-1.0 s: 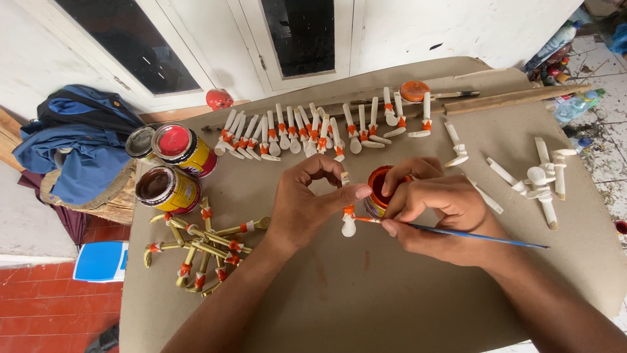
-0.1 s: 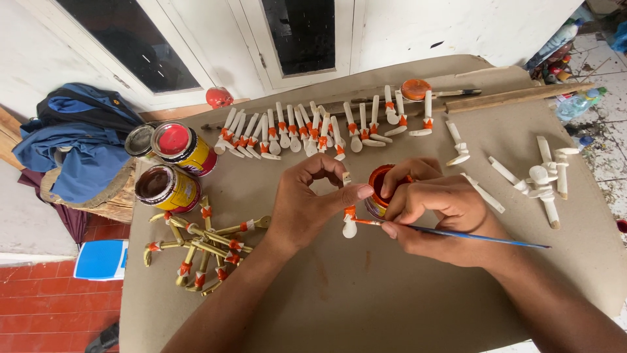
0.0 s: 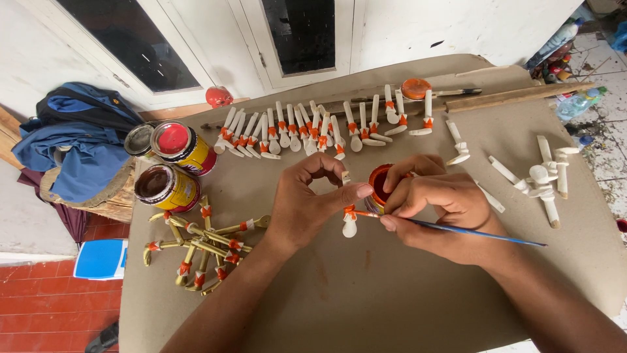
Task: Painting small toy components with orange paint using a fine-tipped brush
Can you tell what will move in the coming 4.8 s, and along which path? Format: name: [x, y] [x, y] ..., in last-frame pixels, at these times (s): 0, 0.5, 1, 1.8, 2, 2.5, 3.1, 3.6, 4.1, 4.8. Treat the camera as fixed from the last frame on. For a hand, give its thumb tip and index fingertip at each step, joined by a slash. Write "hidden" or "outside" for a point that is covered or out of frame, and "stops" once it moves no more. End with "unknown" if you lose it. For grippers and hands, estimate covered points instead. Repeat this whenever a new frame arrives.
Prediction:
left hand: [368, 189]/[343, 185] [368, 189]/[345, 185] [369, 189]/[344, 185] [368, 188]/[343, 185] [367, 189]/[343, 185] [368, 190]/[342, 185] [373, 190]/[346, 194] [375, 195]/[332, 199] stops
right hand: [382, 223]/[406, 224] [380, 225]/[409, 226] [380, 225]/[408, 228] [382, 225]/[408, 225] [382, 220]/[408, 222] [381, 220]/[410, 220] [384, 221]/[412, 223] [382, 223]/[411, 225] [385, 207]/[418, 216] [388, 206]/[412, 216]

